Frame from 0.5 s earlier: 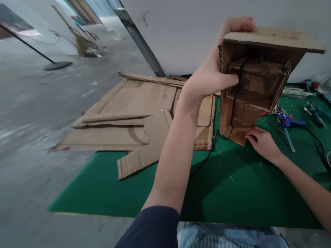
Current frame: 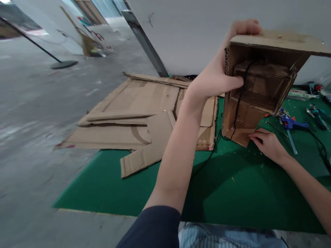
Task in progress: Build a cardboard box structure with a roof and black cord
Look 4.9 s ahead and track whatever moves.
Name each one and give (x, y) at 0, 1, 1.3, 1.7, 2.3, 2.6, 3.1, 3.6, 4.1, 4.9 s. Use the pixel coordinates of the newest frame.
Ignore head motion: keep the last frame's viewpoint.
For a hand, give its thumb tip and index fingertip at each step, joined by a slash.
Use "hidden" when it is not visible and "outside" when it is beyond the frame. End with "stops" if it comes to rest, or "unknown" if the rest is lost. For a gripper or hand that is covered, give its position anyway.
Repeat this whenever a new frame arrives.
left hand: (240, 67)/(259, 34) (240, 66)/(262, 26) (243, 62)/(258, 31) (242, 65)/(260, 33) (243, 71)/(259, 34) (236, 70)/(259, 34) (240, 71)/(269, 24) (241, 72)/(270, 27) (244, 77)/(262, 64) (240, 77)/(252, 35)
right hand: (252, 137)/(248, 138) (239, 155)/(249, 137) (239, 156)/(248, 139) (259, 151)/(248, 142) (259, 143)/(249, 142) (253, 143)/(248, 142) (257, 144)/(247, 142) (253, 144)/(246, 139) (255, 143)/(248, 135) (257, 142)/(249, 134)

